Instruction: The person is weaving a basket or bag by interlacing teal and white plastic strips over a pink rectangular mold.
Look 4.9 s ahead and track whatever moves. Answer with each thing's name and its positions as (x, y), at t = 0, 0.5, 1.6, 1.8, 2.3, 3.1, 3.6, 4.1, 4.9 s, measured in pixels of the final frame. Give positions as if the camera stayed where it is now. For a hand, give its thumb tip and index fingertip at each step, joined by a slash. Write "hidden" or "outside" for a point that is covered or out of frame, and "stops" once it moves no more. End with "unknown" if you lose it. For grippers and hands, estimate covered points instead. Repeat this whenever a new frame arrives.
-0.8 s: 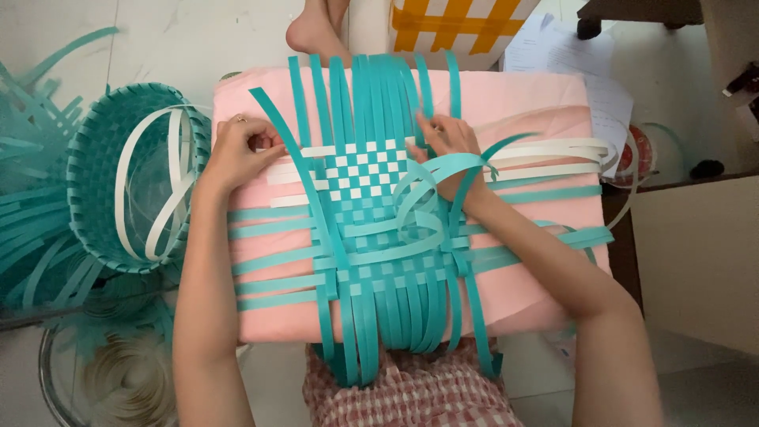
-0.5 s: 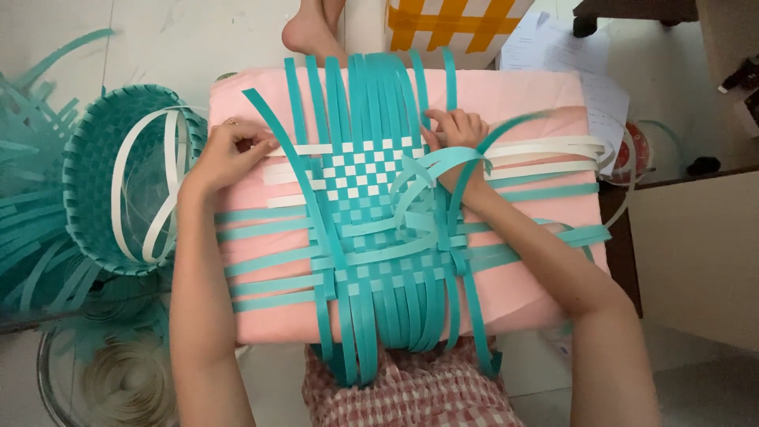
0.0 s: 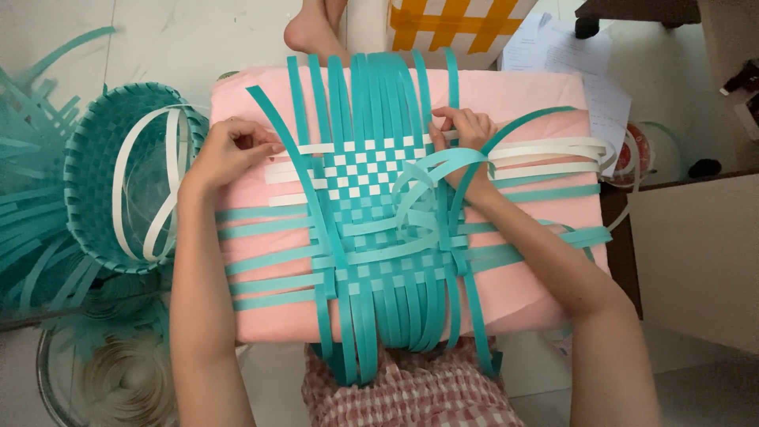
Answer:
long white plastic strip: (172, 148) (172, 148) (172, 148) (172, 148) (149, 122) (367, 105) outside (529, 58) (457, 104)
left hand: (276, 151)/(274, 146) (278, 152)/(278, 142) (230, 134)/(224, 110) (72, 97)/(64, 86) (153, 160)/(142, 156) (360, 128)/(362, 78) (193, 41)/(159, 29) (261, 98)/(265, 99) (279, 107)/(278, 106)
right hand: (429, 125)/(432, 113) (387, 158)/(377, 135) (391, 168)/(382, 140) (389, 166)/(384, 138) (389, 168)/(384, 137) (429, 123)/(429, 66) (702, 16)/outside (587, 58)/(598, 40) (336, 127)/(340, 113)

